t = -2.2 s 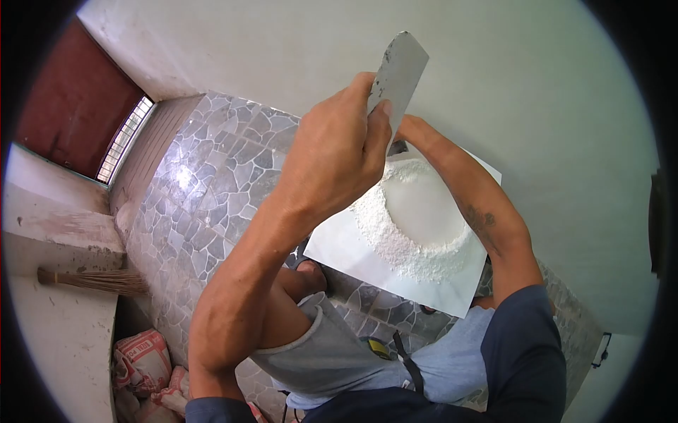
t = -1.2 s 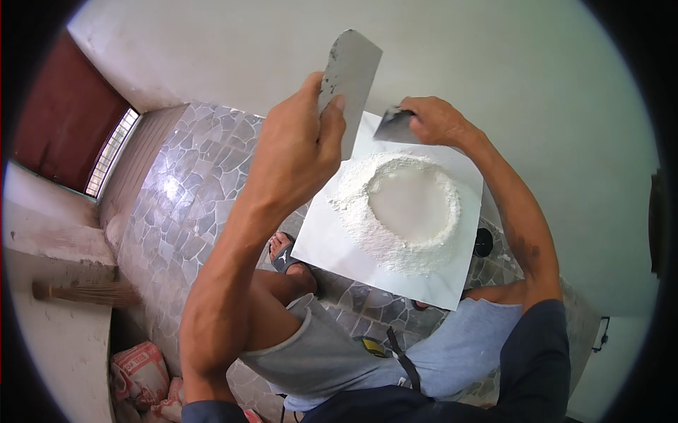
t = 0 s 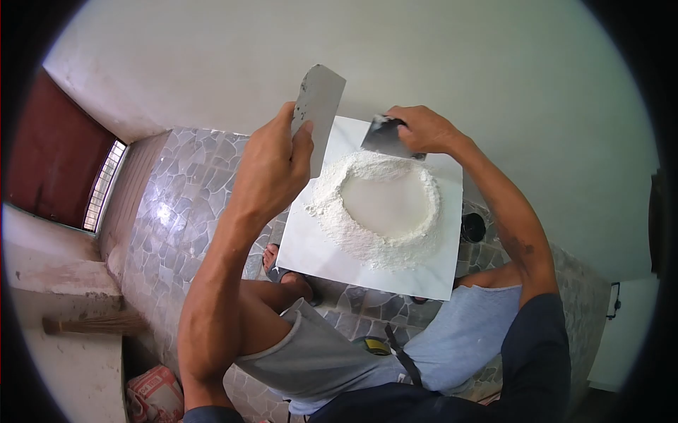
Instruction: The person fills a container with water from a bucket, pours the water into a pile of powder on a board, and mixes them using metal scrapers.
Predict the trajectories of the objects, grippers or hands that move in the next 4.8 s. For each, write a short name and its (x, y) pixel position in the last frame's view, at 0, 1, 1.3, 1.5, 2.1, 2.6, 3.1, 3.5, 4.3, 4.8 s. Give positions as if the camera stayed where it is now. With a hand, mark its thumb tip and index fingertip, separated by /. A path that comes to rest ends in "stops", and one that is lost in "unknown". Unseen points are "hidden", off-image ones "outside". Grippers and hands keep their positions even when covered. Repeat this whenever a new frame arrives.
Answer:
plain grey metal scraper with rounded corner: (317, 116) (338, 123) (340, 128) (336, 134) (355, 150) (365, 152) (371, 150) (368, 148) (351, 138) (345, 135)
dark stained metal scraper: (391, 139) (431, 156) (437, 161) (465, 180) (456, 204) (455, 199) (453, 262) (445, 244) (456, 196) (455, 203)
left hand: (309, 127)/(303, 118) (330, 130)/(322, 123) (331, 135)/(325, 125) (328, 141)/(322, 130) (347, 153)/(339, 142) (358, 153)/(351, 140) (363, 150)/(351, 131) (361, 148)/(350, 134) (343, 138)/(334, 125) (337, 134)/(327, 120)
right hand: (407, 130)/(392, 119) (438, 148)/(430, 139) (450, 153)/(443, 141) (474, 171)/(469, 168) (460, 193)/(453, 189) (464, 192)/(457, 188) (466, 258)/(460, 251) (456, 238)/(451, 232) (465, 187)/(459, 183) (463, 193)/(457, 190)

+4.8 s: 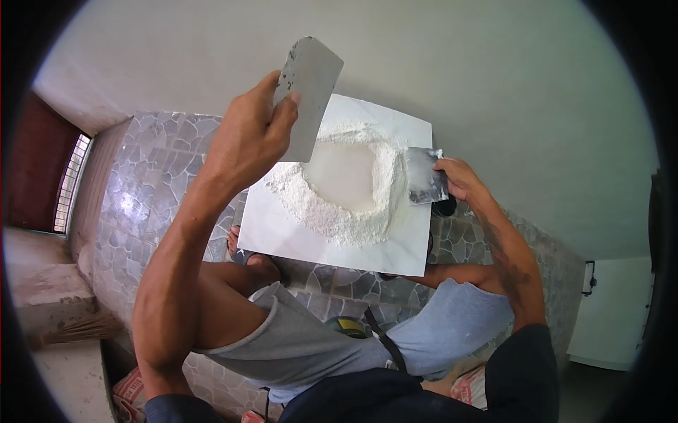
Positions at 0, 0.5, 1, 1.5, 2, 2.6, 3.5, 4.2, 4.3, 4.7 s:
plain grey metal scraper with rounded corner: (304, 97) (302, 96) (292, 93) (294, 93) (282, 88) (266, 85) (236, 78) (225, 79) (225, 80) (192, 74)
dark stained metal scraper: (426, 176) (410, 144) (419, 140) (386, 120) (369, 102) (354, 110) (320, 102) (273, 154) stops
left hand: (294, 95)/(285, 84) (293, 94)/(284, 82) (281, 91)/(273, 81) (289, 93)/(269, 82) (271, 89)/(262, 81) (253, 90)/(246, 85) (225, 82)/(225, 75) (213, 82)/(211, 71) (210, 85)/(210, 74) (179, 73)/(183, 61)
right hand: (434, 165)/(427, 162) (416, 133)/(410, 131) (421, 125)/(418, 127) (385, 110)/(385, 111) (372, 98)/(367, 92) (351, 102)/(349, 100) (318, 93)/(310, 90) (276, 135)/(257, 142) (283, 137)/(268, 142) (285, 135)/(271, 139)

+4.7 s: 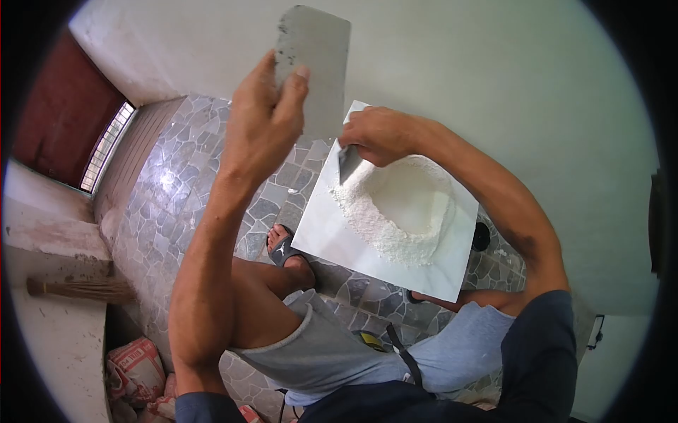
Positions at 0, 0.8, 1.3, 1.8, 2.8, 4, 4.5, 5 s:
plain grey metal scraper with rounded corner: (311, 72) (304, 74) (319, 80) (377, 127) (413, 152) (403, 145) (393, 141) (394, 140)
dark stained metal scraper: (349, 161) (337, 205) (370, 190) (437, 191) (424, 270) (391, 279) (387, 254) (396, 246)
left hand: (305, 67)/(299, 56) (298, 68)/(294, 62) (312, 76)/(305, 69) (373, 126)/(361, 109) (409, 153)/(398, 137) (398, 147)/(387, 132) (389, 143)/(378, 125) (391, 140)/(380, 122)
right hand: (364, 150)/(349, 151) (348, 194)/(339, 195) (384, 173)/(375, 175) (457, 199)/(451, 192) (440, 275)/(436, 270) (404, 293)/(403, 290) (397, 267)/(389, 261) (409, 265)/(396, 258)

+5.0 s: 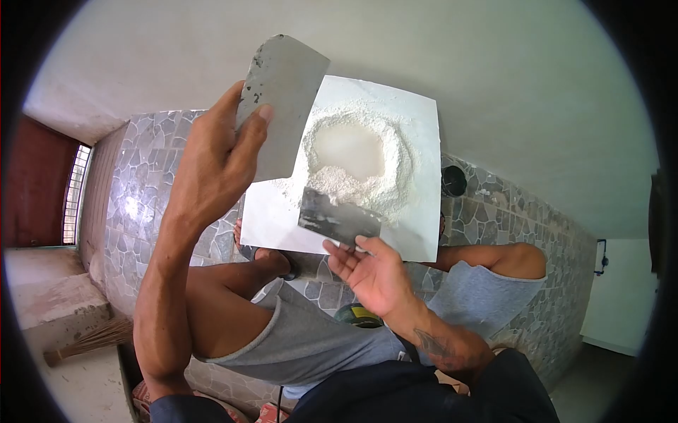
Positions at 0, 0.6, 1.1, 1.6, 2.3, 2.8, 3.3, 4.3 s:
plain grey metal scraper with rounded corner: (279, 106) (275, 105) (268, 103) (259, 97) (250, 100) (248, 98) (247, 96) (358, 117)
dark stained metal scraper: (339, 220) (297, 222) (312, 193) (272, 226) (282, 174) (294, 147) (360, 171) (434, 127)
left hand: (267, 108)/(262, 91) (262, 108)/(258, 93) (256, 106)/(253, 94) (246, 98)/(239, 76) (239, 99)/(233, 81) (236, 98)/(229, 81) (234, 94)/(223, 75) (350, 115)/(352, 75)
right hand: (358, 239)/(344, 233) (302, 245)/(296, 240) (318, 213)/(307, 208) (280, 252)/(269, 246) (271, 190)/(262, 185) (303, 169)/(288, 158) (386, 186)/(385, 192) (459, 107)/(451, 125)

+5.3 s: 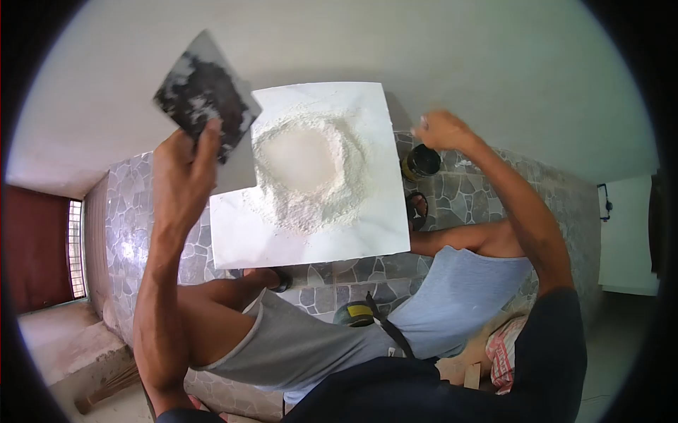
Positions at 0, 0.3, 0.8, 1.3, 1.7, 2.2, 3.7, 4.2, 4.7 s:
plain grey metal scraper with rounded corner: (231, 159) (220, 155) (211, 154) (202, 160) (192, 170) (188, 178) stops
dark stained metal scraper: (208, 96) (191, 105) (185, 98) (174, 101) (158, 106) (153, 113) stops
small dark green can with yellow label: (421, 163) (421, 161) (423, 161) (450, 137) (413, 130) (365, 138) (335, 142) stops
left hand: (216, 123)/(212, 155) (197, 129)/(192, 168) (194, 119)/(189, 159) (183, 122)/(183, 163) (169, 131)/(177, 164) (164, 140)/(174, 168) stops
right hand: (414, 135)/(428, 135) (427, 177)/(433, 169) (426, 170)/(433, 169) (462, 147)/(476, 135) (434, 150)/(451, 118) (383, 164)/(398, 122) (355, 171)/(357, 130) stops

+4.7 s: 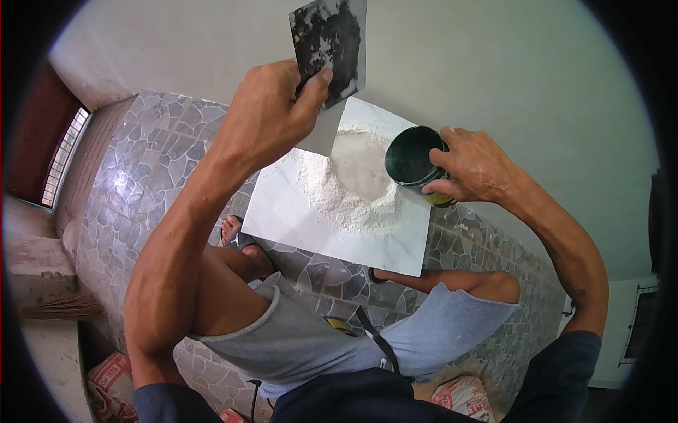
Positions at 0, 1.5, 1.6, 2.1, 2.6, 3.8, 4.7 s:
plain grey metal scraper with rounded corner: (318, 125) (343, 126) (348, 125) (357, 137) (377, 170) (408, 143) (373, 108)
dark stained metal scraper: (328, 52) (351, 65) (356, 67) (365, 85) (408, 124) (420, 145) (442, 129)
small dark green can with yellow label: (421, 164) (446, 195) (444, 196) (438, 206) (447, 207) stops
left hand: (326, 77)/(303, 106) (350, 90)/(321, 115) (355, 92)/(327, 115) (363, 109)/(339, 125) (399, 140)/(372, 143) (399, 143)/(394, 93) (368, 104)/(359, 63)
right hand: (433, 193)/(444, 163) (444, 198)/(455, 203) (439, 200)/(450, 207) (437, 214)/(443, 217) (498, 150)/(494, 151) (424, 140)/(423, 146) (469, 141)/(450, 137)

